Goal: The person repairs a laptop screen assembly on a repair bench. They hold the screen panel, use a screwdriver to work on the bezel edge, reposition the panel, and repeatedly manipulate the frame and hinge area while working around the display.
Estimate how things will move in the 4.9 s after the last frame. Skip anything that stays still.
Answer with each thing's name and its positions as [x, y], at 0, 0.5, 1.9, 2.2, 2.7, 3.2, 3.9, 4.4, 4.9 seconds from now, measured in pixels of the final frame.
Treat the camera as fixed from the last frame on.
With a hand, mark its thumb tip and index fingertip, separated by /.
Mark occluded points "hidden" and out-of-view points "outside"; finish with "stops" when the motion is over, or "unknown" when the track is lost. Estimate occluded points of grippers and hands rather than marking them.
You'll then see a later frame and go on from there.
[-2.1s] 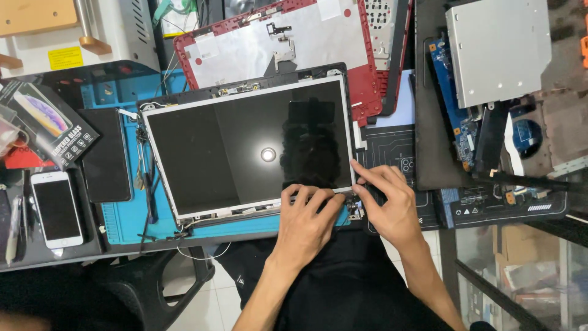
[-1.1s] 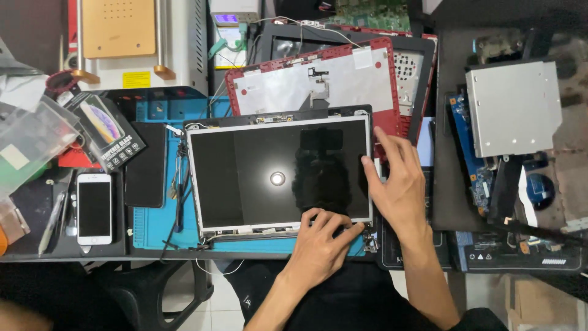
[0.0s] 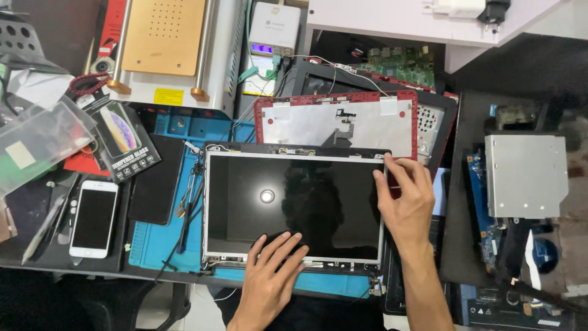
black-handled screwdriver with magnetic ring: [188, 208] [188, 208] [179, 205] [192, 204] [286, 211] [279, 201] [232, 202] [163, 152] [194, 174]
left hand: [301, 267]/[305, 247] [299, 260]/[302, 246] [169, 233]/[164, 229] [181, 233]/[182, 227] [257, 231]/[258, 224] [260, 225]/[261, 219] [241, 197]/[240, 201] [169, 172]/[167, 169] [182, 197]/[185, 187]
right hand: [377, 173]/[387, 154] [371, 177]/[376, 155] [348, 182]/[351, 163] [343, 182]/[341, 168] [327, 206]/[322, 187] [325, 203]/[322, 200] [310, 211]/[311, 208] [307, 201]/[302, 171] [309, 201]/[308, 172]

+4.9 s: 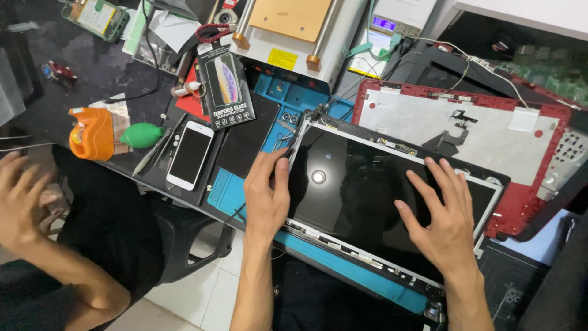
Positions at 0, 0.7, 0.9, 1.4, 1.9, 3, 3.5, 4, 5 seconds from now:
black-handled screwdriver with magnetic ring: [296, 141] [373, 198] [376, 199] [377, 200] [378, 201] [381, 206] [387, 200] [421, 193] [512, 180]
left hand: [283, 159]/[286, 151] [347, 200]/[352, 190] [350, 202]/[354, 191] [350, 202]/[354, 190] [350, 202]/[356, 190] [347, 209]/[355, 196] [348, 202]/[362, 184] [384, 203]/[384, 185] [483, 205]/[492, 188]
right hand: [400, 203]/[411, 172] [414, 206]/[423, 192] [416, 206]/[420, 199] [418, 208]/[420, 204] [417, 211]/[422, 206] [428, 207]/[438, 206] [423, 207]/[432, 205] [438, 200]/[452, 192] [484, 198]/[504, 189]

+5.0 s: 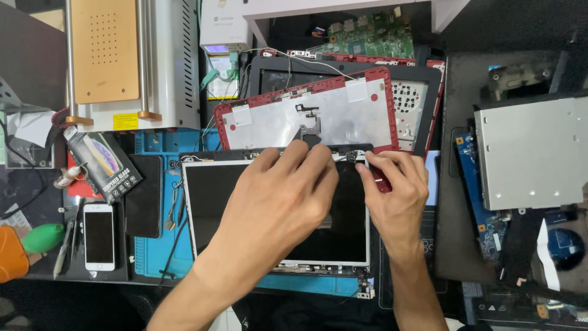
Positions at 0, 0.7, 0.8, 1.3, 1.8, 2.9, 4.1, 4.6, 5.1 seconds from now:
black-handled screwdriver with magnetic ring: [329, 161] hidden hidden hidden hidden [336, 164] [282, 203] [276, 207] [278, 209]
left hand: [314, 194]/[316, 175] [342, 193]/[340, 174] [358, 194]/[359, 171] [358, 193]/[359, 170] [350, 193]/[353, 172] [304, 190]/[313, 166] [251, 217]/[248, 208] [247, 219]/[244, 210] [249, 223]/[245, 215]
right hand: [361, 167]/[369, 154] [365, 171]/[370, 154] [366, 172]/[371, 154] [362, 176]/[370, 158] [363, 177]/[369, 157] [359, 170]/[368, 154] [327, 188]/[321, 179] [321, 199]/[316, 184] [324, 198]/[323, 194]

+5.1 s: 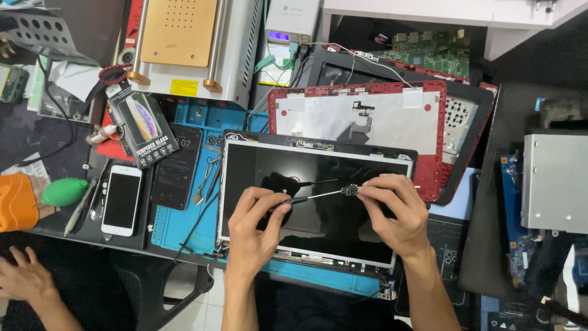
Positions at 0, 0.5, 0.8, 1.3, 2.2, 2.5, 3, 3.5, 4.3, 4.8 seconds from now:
black-handled screwdriver with magnetic ring: [318, 196] [320, 199] [322, 199] [323, 199] [320, 192] [336, 186] [383, 159] [397, 159] hidden hidden
left hand: [287, 205]/[286, 196] [289, 207]/[288, 198] [291, 208]/[290, 199] [293, 207]/[292, 198] [287, 203]/[285, 193] [300, 195]/[299, 183] [365, 173]/[367, 155] [374, 179]/[383, 160] [405, 186]/[413, 171] [396, 177]/[396, 163]
right hand: [361, 193]/[365, 188] [358, 197]/[363, 188] [360, 196]/[364, 190] [364, 195]/[367, 190] [375, 182]/[381, 177] [381, 179]/[386, 172] [398, 172]/[413, 160] [397, 172]/[410, 158] [401, 177]/[411, 157] [400, 176]/[409, 159]

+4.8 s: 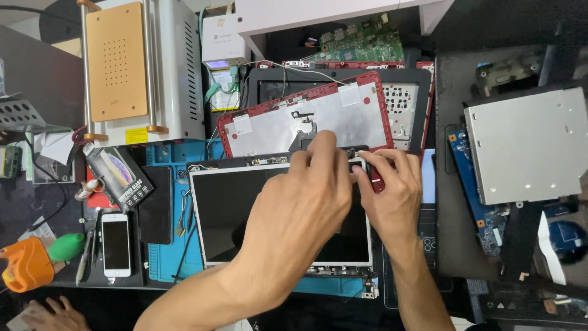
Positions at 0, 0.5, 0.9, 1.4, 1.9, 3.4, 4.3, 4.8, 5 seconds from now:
black-handled screwdriver with magnetic ring: hidden hidden hidden hidden hidden hidden [267, 191] [295, 193] [293, 180]
left hand: [328, 184]/[324, 170] [337, 194]/[338, 178] [332, 187]/[330, 167] [340, 186]/[335, 169] [348, 181]/[347, 160] [361, 189]/[359, 171] [244, 209]/[244, 210] [268, 210]/[263, 209] [285, 191]/[274, 186]

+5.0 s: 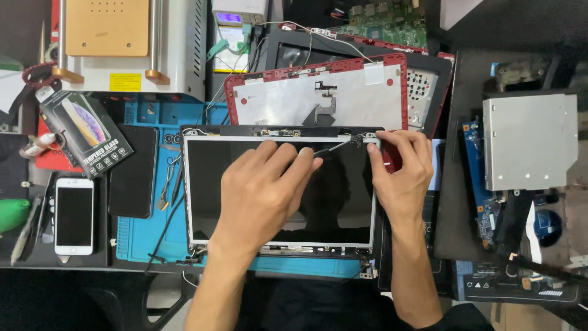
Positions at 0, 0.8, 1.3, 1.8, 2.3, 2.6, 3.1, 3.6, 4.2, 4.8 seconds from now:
black-handled screwdriver with magnetic ring: [327, 150] [351, 139] hidden hidden hidden hidden hidden hidden hidden [360, 120]
left hand: [316, 161]/[306, 154] [331, 160]/[334, 146] [403, 146]/[398, 149] [409, 142]/[400, 149] [401, 128]/[397, 135] [403, 139]/[403, 133] [405, 143]/[398, 132] [408, 145]/[401, 130] [410, 140]/[408, 123] [340, 132]/[336, 119]
right hand: [373, 147]/[382, 133] [371, 146]/[380, 131] [368, 150]/[388, 128] [375, 142]/[402, 115] [380, 136]/[404, 114] [377, 140]/[402, 116] [364, 154]/[387, 129] [367, 153]/[389, 129] [368, 150]/[396, 123] [373, 150]/[386, 132]

